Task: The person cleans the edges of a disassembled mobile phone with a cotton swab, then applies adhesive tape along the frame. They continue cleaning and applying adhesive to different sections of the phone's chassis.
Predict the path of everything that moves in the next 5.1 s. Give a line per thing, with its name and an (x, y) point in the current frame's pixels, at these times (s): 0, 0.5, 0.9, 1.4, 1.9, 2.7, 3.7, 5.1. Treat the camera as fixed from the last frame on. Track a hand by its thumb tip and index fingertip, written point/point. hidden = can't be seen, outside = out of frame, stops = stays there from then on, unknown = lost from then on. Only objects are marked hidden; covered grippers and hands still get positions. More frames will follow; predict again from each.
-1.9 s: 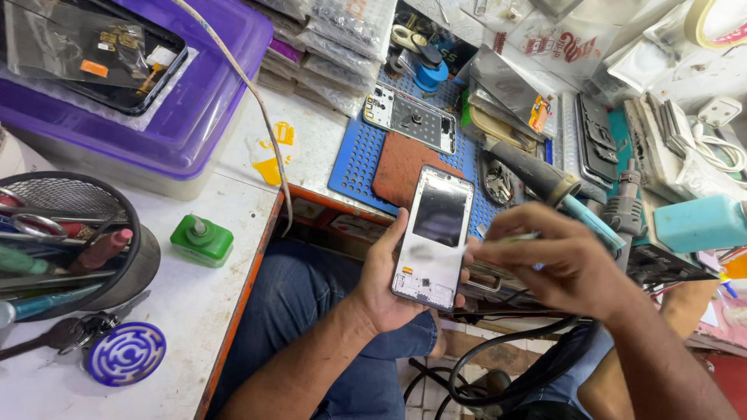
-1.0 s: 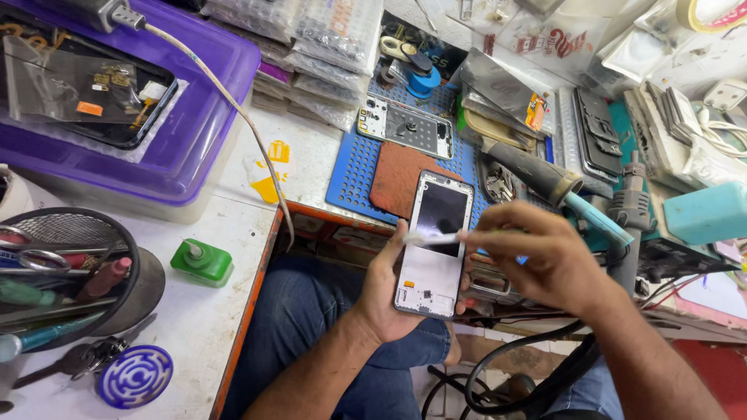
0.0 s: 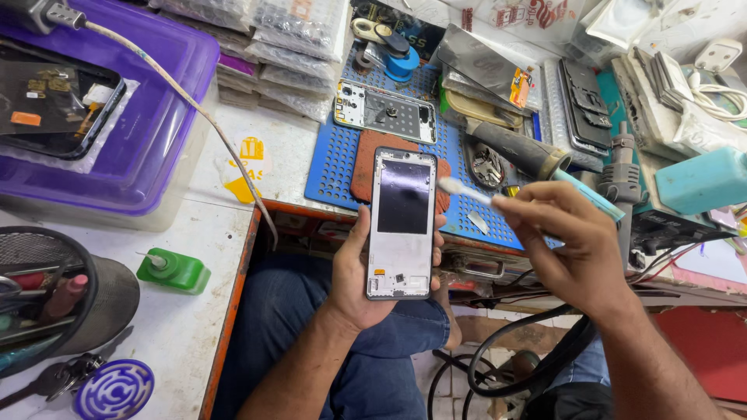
white phone chassis with black panel: (402, 224) (403, 222) (392, 211) (366, 196) (392, 173) (394, 160) stops
white and green toothbrush: (500, 203) (484, 243) (446, 301) (531, 273) (364, 399) (397, 363) outside hidden
left hand: (360, 206)/(431, 211) (359, 205)/(429, 207) (342, 199)/(405, 198) (317, 204)/(382, 190) (441, 226)/(423, 180) (402, 234)/(339, 121) (310, 190)/(270, 126) unknown
right hand: (521, 240)/(507, 220) (494, 253)/(475, 237) (461, 310)/(430, 288) (548, 292)/(543, 271) (371, 392)/(369, 382) (405, 387)/(393, 358) outside (368, 391)/(373, 375)

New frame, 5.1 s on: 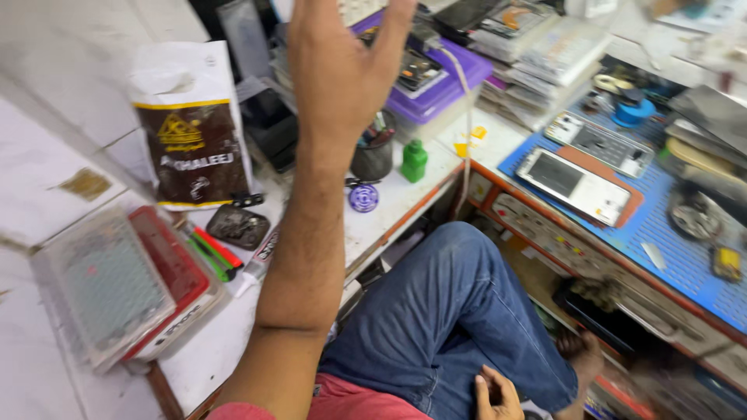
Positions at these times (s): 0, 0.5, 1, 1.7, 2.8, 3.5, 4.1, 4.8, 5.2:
roll of white adhesive tape: hidden outside hidden hidden outside (718, 26) (666, 59) (656, 84) (631, 55)
right hand: (491, 364)/(500, 356) (494, 373)/(502, 364) (504, 415)/(509, 405) (518, 406)/(524, 397) outside outside/(731, 180) (650, 247)/(657, 233) (675, 270)/(669, 244) (637, 240)/(641, 221)

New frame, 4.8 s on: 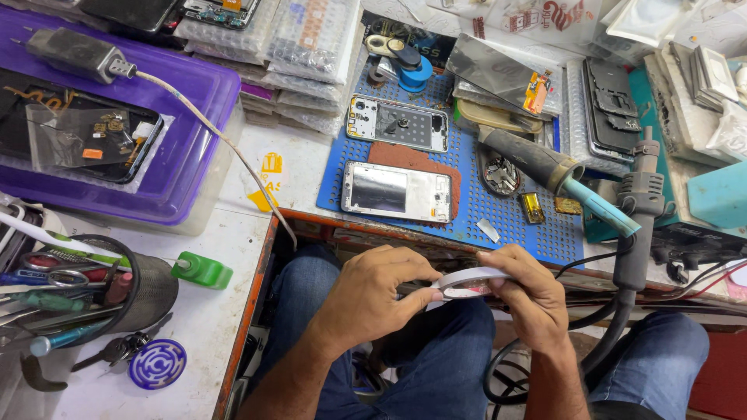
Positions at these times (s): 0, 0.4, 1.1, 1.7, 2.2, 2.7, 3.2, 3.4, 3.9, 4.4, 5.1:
roll of white adhesive tape: (473, 282) (470, 266) (404, 162) (397, 174) (394, 168) (395, 169) (403, 166) (422, 177) (461, 182) (474, 196) (479, 199)
left hand: (439, 296)/(437, 279) (413, 270)/(407, 255) (326, 161)/(324, 127) (336, 153)/(337, 147) (340, 158)/(335, 147) (345, 163)/(337, 147) (346, 167)/(338, 149) stops
right hand: (497, 282)/(485, 257) (461, 276)/(455, 247) (386, 171)/(388, 165) (383, 182)/(388, 174) (383, 181)/(388, 174) (383, 181)/(389, 174) (385, 175)/(381, 164) (410, 174)/(393, 165) (450, 183)/(427, 170) (451, 188)/(438, 177) (452, 187)/(436, 179)

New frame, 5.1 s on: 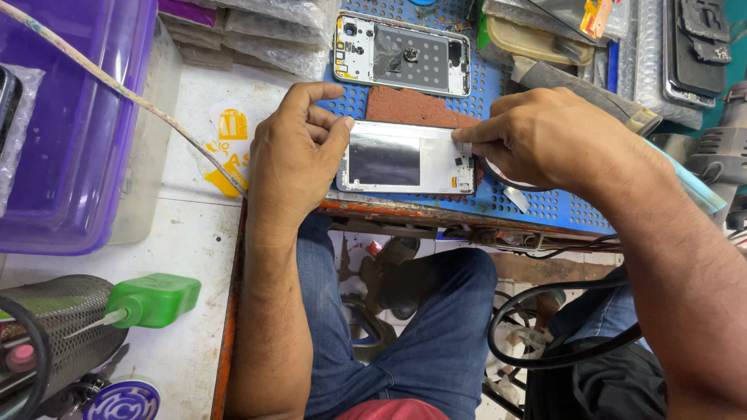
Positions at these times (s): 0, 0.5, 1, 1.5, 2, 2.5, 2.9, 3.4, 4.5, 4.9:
roll of white adhesive tape: (519, 170) (527, 171) (535, 172) (528, 174) (522, 177) (547, 221) (521, 299) (504, 271) (425, 185) (422, 189)
left hand: (348, 120)/(335, 93) (383, 124)/(350, 94) (454, 115)/(434, 87) (458, 134)/(435, 95) (457, 132)/(433, 95) (521, 196)/(510, 133) (508, 301)/(520, 271) (478, 282)/(473, 230) (287, 184)/(282, 144) (305, 169)/(302, 141)
right hand: (485, 152)/(462, 139) (482, 149)/(461, 136) (491, 136)/(472, 125) (491, 136)/(489, 126) (500, 156)/(508, 151) (562, 222)/(563, 169) (531, 343)/(545, 261) (540, 282)/(530, 227) (393, 201)/(396, 189) (395, 200)/(400, 188)

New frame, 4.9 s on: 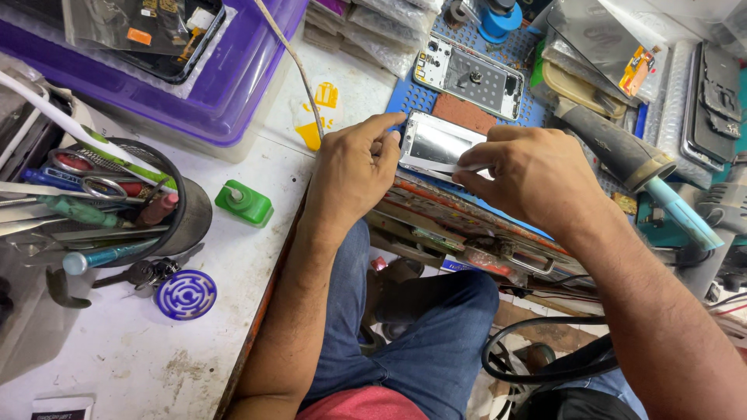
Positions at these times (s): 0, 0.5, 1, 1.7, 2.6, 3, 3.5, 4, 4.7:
roll of white adhesive tape: (484, 173) (482, 173) (485, 172) hidden hidden hidden hidden (537, 199) hidden
left hand: (396, 136)/(398, 114) (401, 143)/(402, 116) (414, 152)/(405, 117) (415, 148)/(404, 113) (421, 154)/(399, 105) (468, 175)/(448, 65) (484, 178)/(480, 120) stops
right hand: (461, 177)/(464, 170) (459, 176)/(464, 169) (458, 174)/(463, 166) (536, 214)/(502, 190) (527, 204)/(495, 188) (530, 211)/(495, 192) (519, 194)/(526, 187) (521, 199)/(526, 193) (529, 192)/(530, 184)

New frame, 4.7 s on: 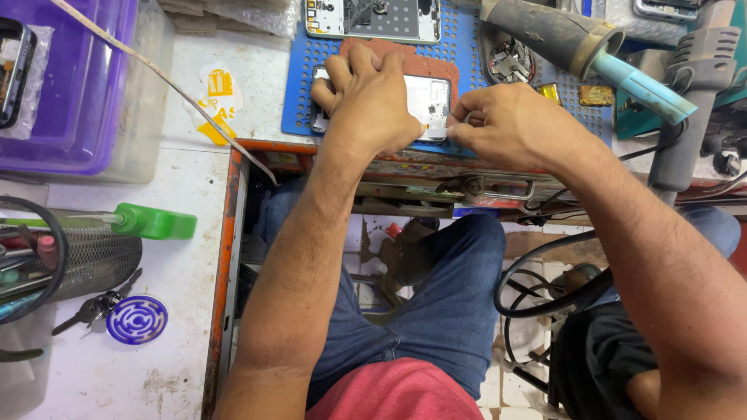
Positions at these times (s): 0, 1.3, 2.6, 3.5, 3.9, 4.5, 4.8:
roll of white adhesive tape: hidden (517, 116) (461, 245) hidden hidden hidden hidden
left hand: (407, 132)/(391, 67) (411, 128)/(398, 54) (467, 233)/(456, 194) (272, 106)/(259, 92) (314, 98)/(290, 75) (371, 147)/(280, 49) (373, 145)/(250, 51)
right hand: (453, 135)/(458, 124) (453, 160)/(456, 158) (451, 299)/(503, 250) unknown

